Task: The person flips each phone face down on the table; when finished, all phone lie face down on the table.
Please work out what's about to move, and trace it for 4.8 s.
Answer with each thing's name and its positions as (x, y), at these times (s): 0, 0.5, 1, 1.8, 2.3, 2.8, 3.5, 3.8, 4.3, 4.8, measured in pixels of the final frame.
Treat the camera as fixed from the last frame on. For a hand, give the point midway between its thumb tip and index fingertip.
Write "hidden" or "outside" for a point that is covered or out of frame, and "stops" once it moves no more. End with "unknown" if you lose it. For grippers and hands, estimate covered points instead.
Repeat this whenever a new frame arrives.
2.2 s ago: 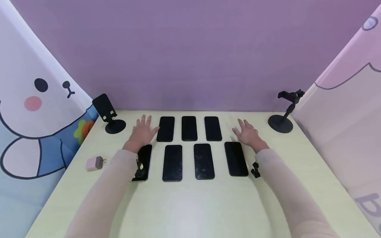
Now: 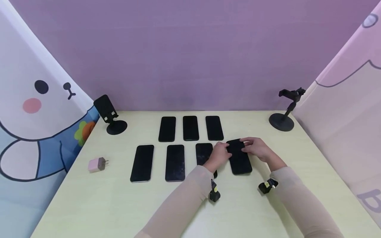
black phone with smudged screen: (203, 155) (203, 155) (203, 155) (203, 155) (203, 155) (203, 155) (203, 155) (203, 155) (208, 162) (208, 163)
left hand: (229, 150) (232, 150) (235, 146) (233, 140) (230, 146) (227, 147) (205, 141) (197, 145) (199, 148) (199, 149)
right hand: (240, 145) (240, 141) (238, 139) (235, 143) (236, 147) (236, 148) (225, 143) (213, 147) (208, 149) (207, 149)

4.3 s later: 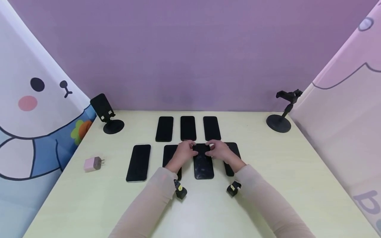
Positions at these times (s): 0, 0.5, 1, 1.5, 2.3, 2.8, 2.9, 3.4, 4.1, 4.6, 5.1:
left hand: (196, 149) (196, 149) (196, 149) (200, 148) (202, 142) (200, 139) (200, 139) (197, 144) (195, 148) (190, 146) (166, 146)
right hand: (205, 149) (204, 150) (205, 149) (208, 143) (206, 140) (204, 144) (204, 145) (203, 148) (204, 150) (201, 147) (180, 149)

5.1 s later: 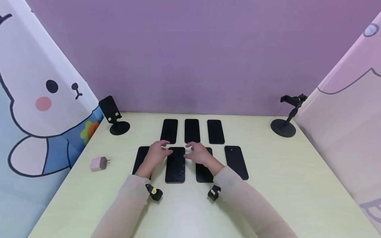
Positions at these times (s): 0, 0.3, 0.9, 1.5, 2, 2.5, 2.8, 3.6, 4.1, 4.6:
right hand: (184, 151) (179, 152) (178, 153) (178, 153) (179, 150) (178, 146) (176, 144) (174, 152) stops

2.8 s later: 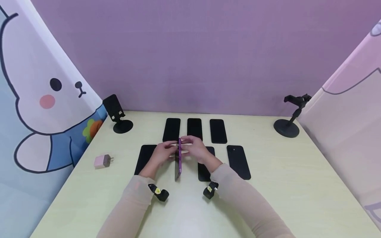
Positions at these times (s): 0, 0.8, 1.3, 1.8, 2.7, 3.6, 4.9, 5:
left hand: (176, 145) (171, 144) (168, 149) (168, 150) (167, 150) (141, 150) stops
right hand: (179, 143) (177, 151) (177, 153) (177, 153) (176, 152) (149, 154) (151, 151) (151, 150)

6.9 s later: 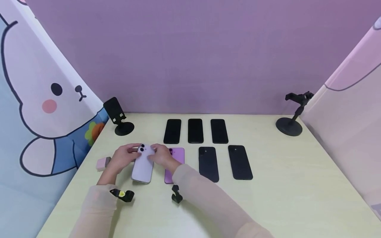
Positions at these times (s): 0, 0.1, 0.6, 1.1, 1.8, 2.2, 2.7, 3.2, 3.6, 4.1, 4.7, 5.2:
white-backed phone: (143, 164) (144, 164) (144, 166) (143, 167) (147, 155) stops
left hand: (139, 149) (139, 150) (138, 154) (140, 151) (164, 135) (165, 137) (165, 137) (166, 136) (168, 134) (171, 131) (168, 127) (168, 128)
right hand: (148, 152) (148, 153) (148, 155) (151, 151) (174, 134) (173, 137) (173, 137) (173, 132) (173, 129) (175, 127) (171, 130) (170, 131)

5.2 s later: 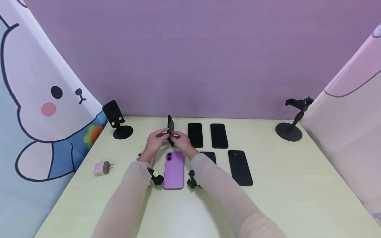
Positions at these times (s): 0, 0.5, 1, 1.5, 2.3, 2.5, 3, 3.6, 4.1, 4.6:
left hand: (167, 131) (163, 136) (160, 138) (161, 140) (186, 135) (189, 138) (189, 140) (189, 140) (190, 140) (193, 137)
right hand: (170, 135) (170, 139) (169, 140) (169, 140) (194, 135) (195, 138) (196, 139) (196, 140) (198, 137) (198, 132)

